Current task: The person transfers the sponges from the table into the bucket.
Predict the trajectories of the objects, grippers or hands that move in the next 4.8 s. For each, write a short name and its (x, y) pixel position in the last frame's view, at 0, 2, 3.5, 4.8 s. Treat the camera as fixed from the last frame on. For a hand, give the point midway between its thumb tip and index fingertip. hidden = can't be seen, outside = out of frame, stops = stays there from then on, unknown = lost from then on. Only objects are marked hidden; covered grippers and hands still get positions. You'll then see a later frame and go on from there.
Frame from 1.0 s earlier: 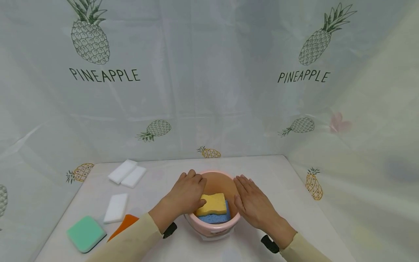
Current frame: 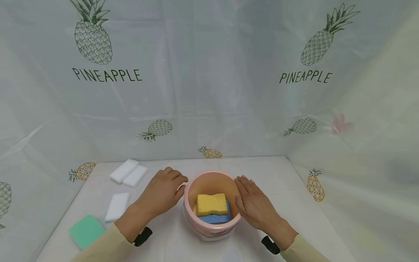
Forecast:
green sponge: (87, 232) (94, 232) (106, 204) (170, 180)
left hand: (185, 187) (85, 227) (92, 209) (159, 185)

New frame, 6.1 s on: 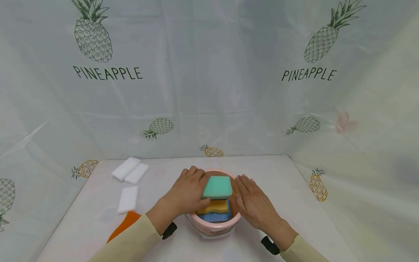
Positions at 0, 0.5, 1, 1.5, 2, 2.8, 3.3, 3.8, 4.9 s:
orange sponge: (124, 226) (124, 226) (124, 226) (124, 226) (124, 226) (133, 226) (126, 230) (137, 218) (149, 194)
left hand: (210, 190) (210, 191) (211, 192) (206, 188) (184, 188) (131, 232) (116, 244) (125, 227) (138, 200)

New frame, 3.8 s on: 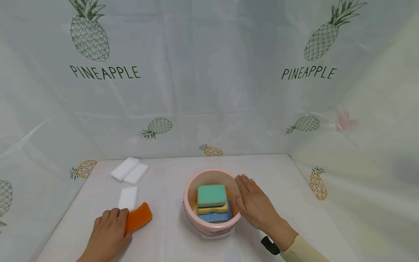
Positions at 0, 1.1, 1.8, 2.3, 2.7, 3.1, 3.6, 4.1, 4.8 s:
orange sponge: (136, 219) (148, 194) (163, 175) (204, 188) (217, 200) (221, 206) (220, 208) (216, 213) (213, 214)
left hand: (124, 228) (137, 200) (153, 179) (197, 190) (213, 201) (216, 211) (216, 214) (211, 213) (205, 202)

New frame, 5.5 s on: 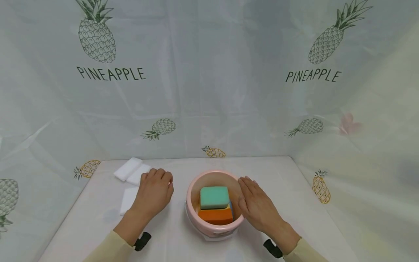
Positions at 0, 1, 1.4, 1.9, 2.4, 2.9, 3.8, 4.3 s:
white sponge: (128, 200) (131, 196) (126, 199) (124, 200) (126, 197) (136, 193) (169, 169) (198, 169)
left hand: (169, 186) (131, 209) (117, 212) (113, 216) (115, 210) (122, 197) (158, 172) (187, 172)

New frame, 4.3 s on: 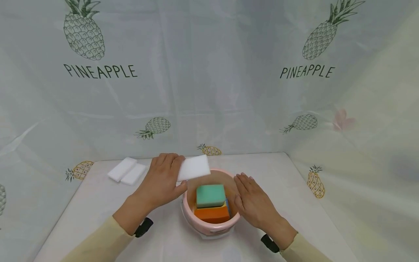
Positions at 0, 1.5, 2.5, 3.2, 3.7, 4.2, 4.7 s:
white sponge: (193, 168) (212, 191) stops
left hand: (182, 172) (207, 190) (188, 172) (145, 166) (121, 169) (112, 176) (112, 179)

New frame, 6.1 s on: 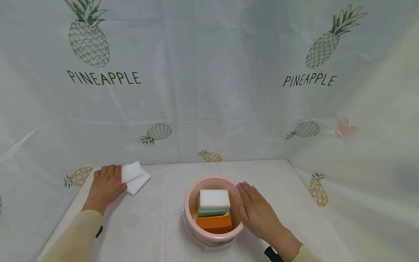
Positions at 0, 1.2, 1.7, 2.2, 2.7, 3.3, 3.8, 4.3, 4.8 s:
white sponge: (130, 172) (159, 172) (172, 169) (197, 175) (216, 189) (217, 193) stops
left hand: (117, 178) (149, 174) (160, 170) (187, 177) (206, 191) (208, 194) (211, 196) (212, 196) (190, 172)

